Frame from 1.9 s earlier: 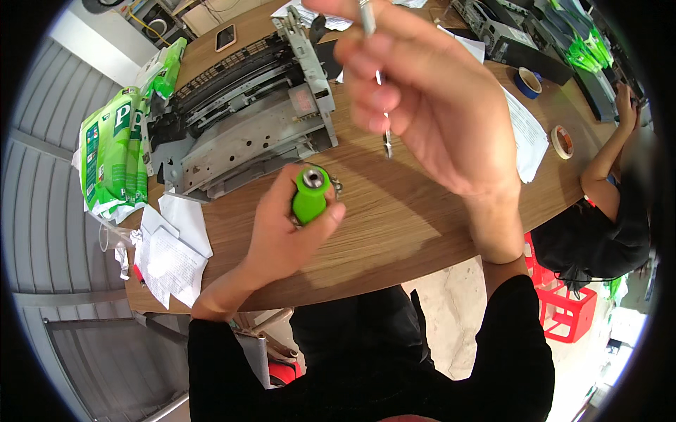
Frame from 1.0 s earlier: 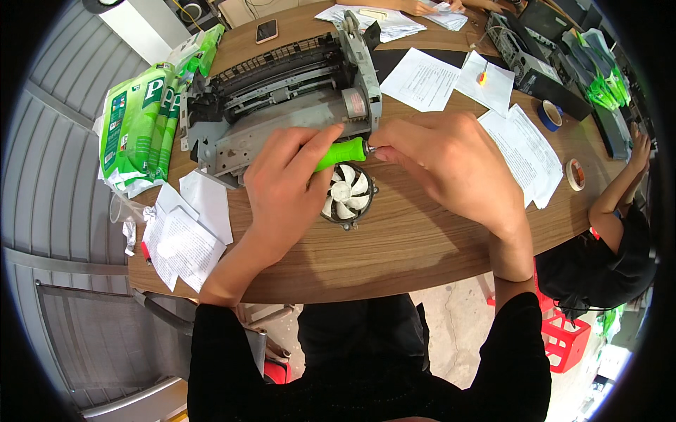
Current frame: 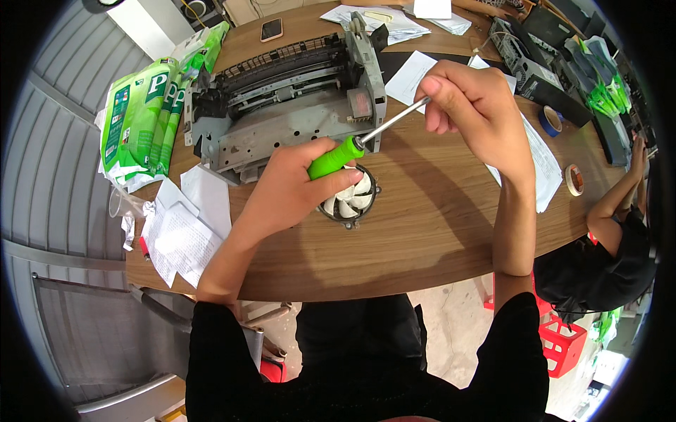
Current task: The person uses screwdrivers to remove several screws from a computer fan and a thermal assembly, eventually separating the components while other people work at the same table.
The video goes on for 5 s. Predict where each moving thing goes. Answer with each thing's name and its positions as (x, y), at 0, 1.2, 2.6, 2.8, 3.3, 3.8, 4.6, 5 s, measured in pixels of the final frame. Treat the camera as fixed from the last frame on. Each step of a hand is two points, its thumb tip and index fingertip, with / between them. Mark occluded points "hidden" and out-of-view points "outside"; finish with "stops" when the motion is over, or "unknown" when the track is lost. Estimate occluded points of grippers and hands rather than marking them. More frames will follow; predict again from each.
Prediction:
green screwdriver handle: (332, 160) (333, 170) (383, 127) (381, 126) (386, 123) (386, 133) (376, 135) (372, 137)
metal screwdriver shaft: (399, 116) (374, 152) (379, 176) (378, 177) (379, 174) hidden hidden hidden
left hand: (352, 178)/(343, 168) (354, 186)/(348, 158) (344, 237)/(368, 175) (344, 236)/(366, 174) (343, 234)/(370, 173) (343, 233)/(368, 171) (341, 232)/(362, 172) (346, 232)/(361, 173)
right hand: (422, 86)/(420, 104) (371, 167)/(364, 142) (373, 150)/(379, 137) (371, 154)/(379, 137) (376, 145)/(376, 130) (383, 161)/(368, 116) (366, 150)/(374, 120) (360, 160)/(360, 131)

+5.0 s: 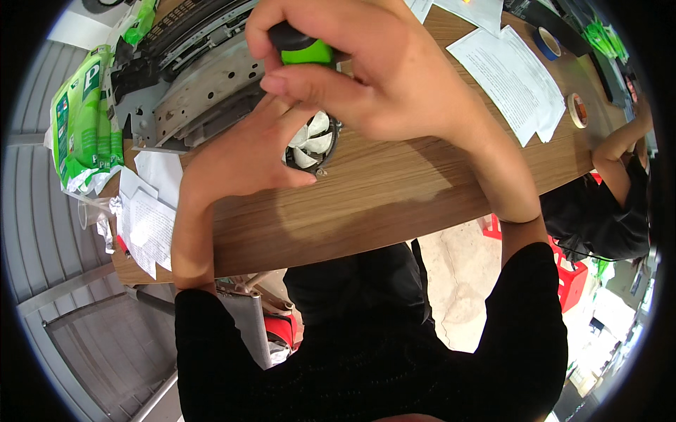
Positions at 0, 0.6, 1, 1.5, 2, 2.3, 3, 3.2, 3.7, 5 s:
green screwdriver handle: (302, 49) (303, 46) (302, 45) (323, 48) (313, 49) (325, 52) (332, 38) (326, 64) (336, 39) (347, 20)
left hand: (312, 181)/(319, 105) (308, 173)/(324, 96) (299, 177)/(315, 102) (300, 171)/(324, 103) (329, 117)/(332, 92) (336, 110)/(340, 102) (337, 114)/(340, 105) (340, 118)/(344, 107) (337, 115)/(341, 106) (332, 109)/(332, 91)
right hand: (292, 88)/(278, 44) (297, 63)/(303, 23) (294, 94)/(266, 39) (314, 60)/(299, 21) (317, 66)/outside (317, 80)/(291, 9) (347, 66)/outside (337, 96)/(273, 20) (312, 70)/outside (317, 45)/outside

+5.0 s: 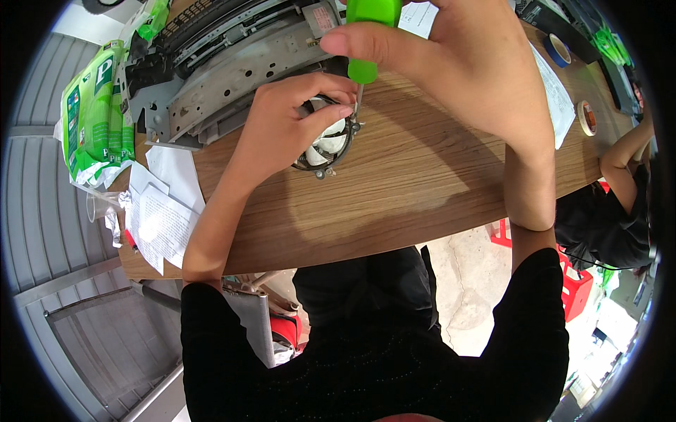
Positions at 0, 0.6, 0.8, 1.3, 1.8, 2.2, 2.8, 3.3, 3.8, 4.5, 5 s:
green screwdriver handle: (370, 23) (365, 47) (333, 55) (332, 58) (326, 54) (328, 61) (291, 94) (305, 82) (307, 60) (296, 69) (309, 68)
metal screwdriver shaft: (359, 101) (349, 107) (317, 145) (319, 131) (314, 129) (315, 132) hidden hidden hidden (324, 123) (326, 121)
computer fan with white blades: (322, 134) (305, 136) (301, 132) (303, 127) (302, 127) (304, 126) (306, 135) (308, 130) (300, 142) stops
small silver screw: (320, 174) (326, 168) (330, 156) (336, 136) stops
left hand: (348, 111)/(348, 93) (301, 184)/(315, 112) (303, 173)/(290, 99) (314, 166)/(286, 96) (309, 168)/(286, 94) (311, 169)/(286, 95) (314, 168)/(285, 101) (313, 161)/(289, 99) (334, 125)/(335, 116) (338, 132)/(339, 122) (338, 129)/(341, 120)
right hand: (341, 46)/outside (315, 36)/outside (286, 85)/(307, 29) (302, 90)/(317, 46) (292, 87)/(307, 37) (293, 95)/(314, 40) (278, 109)/(270, 36) (303, 122)/(258, 60) (292, 84)/outside (259, 84)/(242, 16) (308, 98)/(256, 9)

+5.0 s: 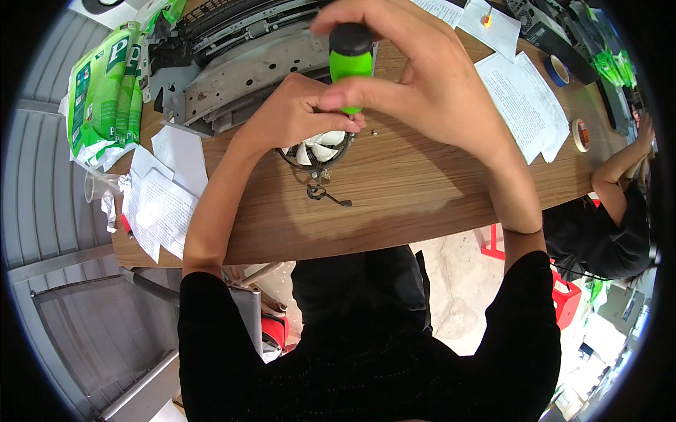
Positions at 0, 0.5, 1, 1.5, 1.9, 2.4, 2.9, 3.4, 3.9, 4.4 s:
green screwdriver handle: (351, 65) (357, 62) (345, 71) (360, 65) (358, 59) (347, 55) (395, 40) (389, 139) (383, 128) (383, 126)
metal screwdriver shaft: (351, 117) (353, 116) (352, 116) (351, 117) (350, 117) (350, 113) (389, 115) (474, 181) hidden hidden
computer fan with white blades: (316, 138) (316, 139) (315, 139) (315, 139) (314, 139) (314, 136) (313, 135) (321, 132) (323, 129) (324, 127)
left hand: (354, 128)/(357, 120) (356, 127)/(362, 118) (357, 129)/(358, 116) (350, 126)/(344, 114) (353, 132)/(352, 112) (355, 126)/(354, 113) (338, 121)/(350, 100) (298, 169)/(342, 102) (302, 163)/(344, 107) (302, 160)/(345, 107)
right hand: (344, 92)/(312, 5) (347, 97)/(321, 18) (350, 103)/(318, 33) (346, 97)/outside (343, 94)/outside (347, 82)/outside (387, 43)/outside (365, 141)/(366, 131) (361, 131)/(364, 124) (364, 128)/(366, 120)

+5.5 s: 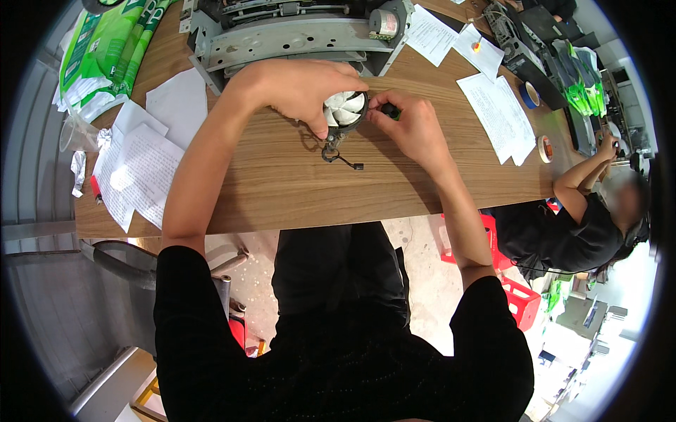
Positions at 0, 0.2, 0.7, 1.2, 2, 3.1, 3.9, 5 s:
green screwdriver handle: (391, 110) (391, 108) (413, 114) (455, 81) (436, 72) (387, 62) (398, 53) (394, 66)
metal screwdriver shaft: hidden hidden hidden (448, 135) (396, 98) hidden (395, 98) hidden
computer fan with white blades: (341, 104) (341, 104) (342, 108) (332, 101) (335, 102) (326, 120) (331, 108) (338, 112)
small silver screw: (369, 108) (370, 108) (379, 110) (389, 112) stops
left hand: (314, 133)/(361, 90) (315, 134)/(362, 90) (318, 135)/(363, 88) (336, 141)/(333, 80) (339, 100)/(337, 70) (325, 91)/(331, 76) (327, 90)/(333, 74) (329, 100)/(339, 70)
right hand: (373, 113)/(374, 107) (372, 111)/(374, 107) (398, 116)/(401, 114) (455, 31)/(437, 52) (476, 32)/(439, 51) (363, 54)/(379, 41) (384, 62)/(389, 26) (373, 81)/(382, 47)

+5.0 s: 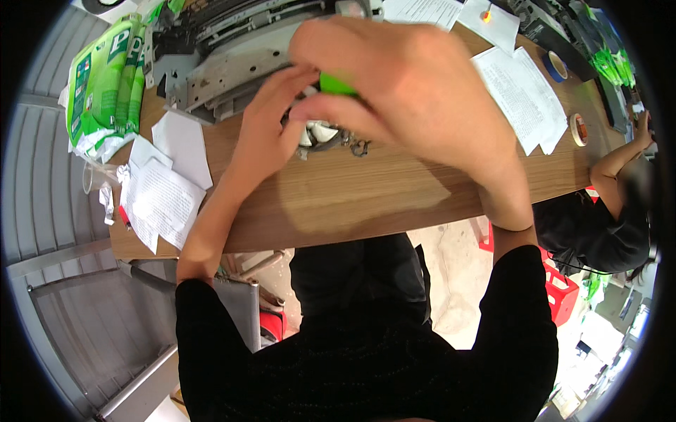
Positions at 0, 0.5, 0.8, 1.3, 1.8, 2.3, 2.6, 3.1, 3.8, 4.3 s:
green screwdriver handle: (337, 82) (343, 79) (334, 84) (320, 80) (340, 86) (312, 77) (348, 41) (369, 56) (382, 41) (377, 25)
metal screwdriver shaft: hidden hidden hidden hidden hidden (339, 126) (349, 116) (387, 104) (390, 94) (358, 66)
computer fan with white blades: (320, 127) (320, 128) (319, 138) (317, 125) (313, 119) (315, 122) (317, 121) (319, 122) (315, 119) (299, 131)
small silver screw: hidden hidden hidden hidden hidden hidden (348, 131) (392, 118) (420, 108) (420, 108)
left hand: (309, 115)/(313, 80) (340, 137)/(344, 131) (347, 134)/(352, 124) (347, 129)/(346, 114) (342, 130)/(338, 112) (348, 134)/(340, 110) (339, 130)/(342, 113) (335, 121)/(344, 109) (318, 123)/(335, 103) (305, 107)/(315, 85)
right hand: (317, 106)/(312, 65) (337, 114)/(303, 58) (343, 97)/(314, 43) (332, 103)/(273, 37) (343, 132)/(286, 61) (333, 113)/(272, 28) (350, 61)/outside (381, 58)/(354, 24) (396, 40)/(373, 10) outside

